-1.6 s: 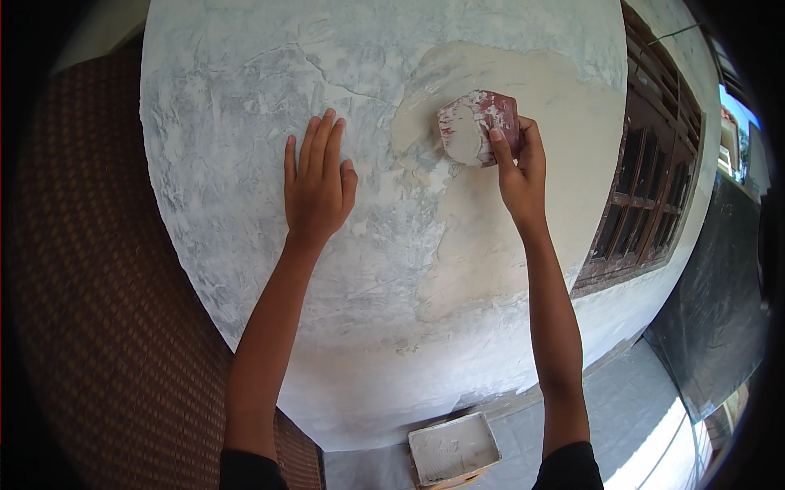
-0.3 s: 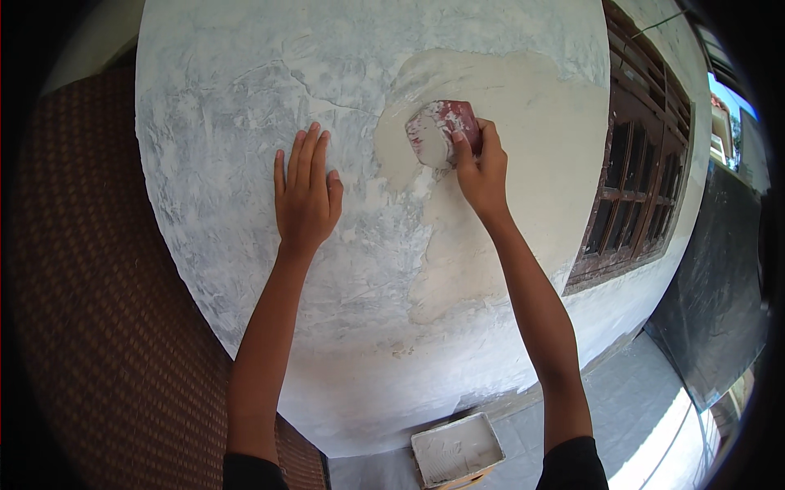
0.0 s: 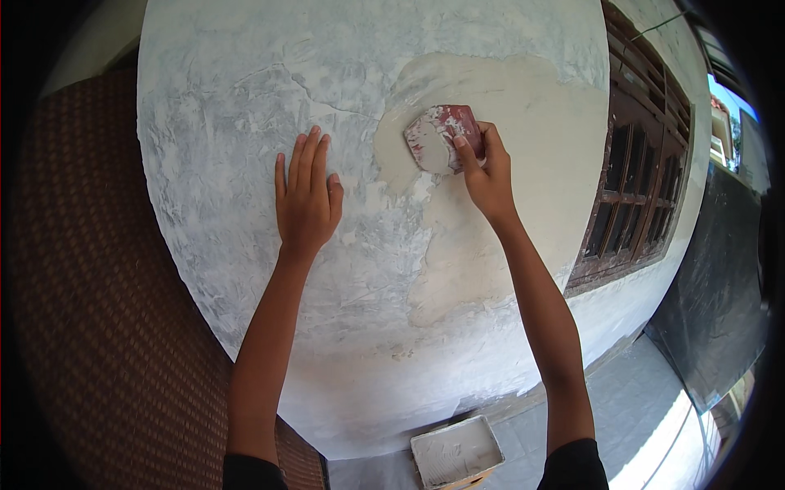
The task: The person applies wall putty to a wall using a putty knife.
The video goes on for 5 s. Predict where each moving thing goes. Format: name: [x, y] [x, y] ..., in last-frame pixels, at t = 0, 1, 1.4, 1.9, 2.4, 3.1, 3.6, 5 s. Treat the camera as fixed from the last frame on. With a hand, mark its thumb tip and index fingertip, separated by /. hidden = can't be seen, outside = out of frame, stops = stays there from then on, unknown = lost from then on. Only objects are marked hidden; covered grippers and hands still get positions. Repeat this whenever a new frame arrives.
red plastic putty scraper: [442, 138] [518, 101] [539, 104] [515, 110] [459, 135] [490, 131] [476, 143] [447, 147]
right hand: [459, 139]/[463, 131] [531, 104]/[532, 105] [543, 107]/[546, 109] [517, 112]/[518, 112] [491, 128]/[494, 124] [503, 133]/[505, 129] [494, 143]/[498, 138] [452, 154]/[460, 143]

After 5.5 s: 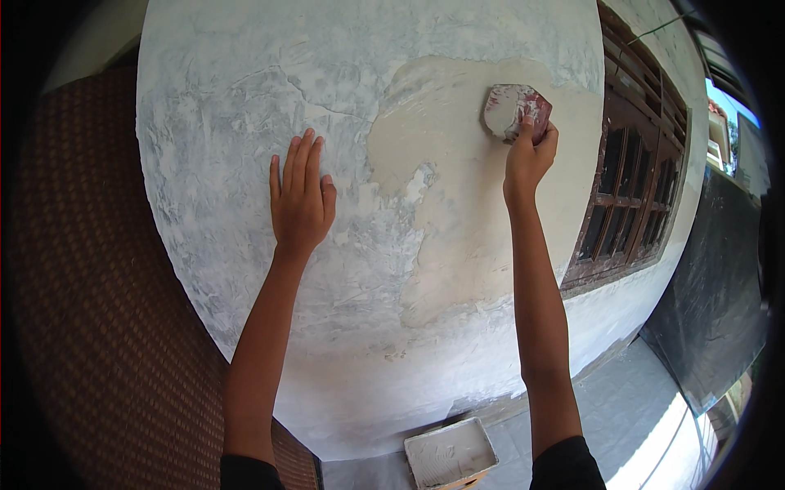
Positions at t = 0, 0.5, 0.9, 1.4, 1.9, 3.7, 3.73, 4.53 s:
red plastic putty scraper: [516, 113] [536, 109] [435, 136] [529, 109] [442, 76] [442, 79] [434, 84] [490, 77]
right hand: [525, 116]/[526, 116] [546, 114]/[549, 116] [448, 138]/[454, 126] [542, 113]/[540, 110] [455, 71]/[461, 64] [459, 78]/[462, 75] [461, 77]/[464, 74] [496, 78]/[500, 77]

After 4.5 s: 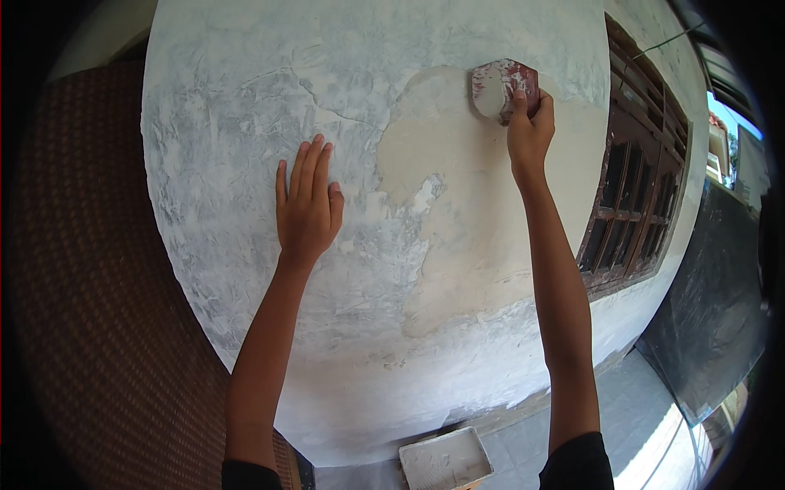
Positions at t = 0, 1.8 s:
red plastic putty scraper: [504, 91] [491, 109]
right hand: [510, 92]/[513, 91] [502, 111]/[505, 108]

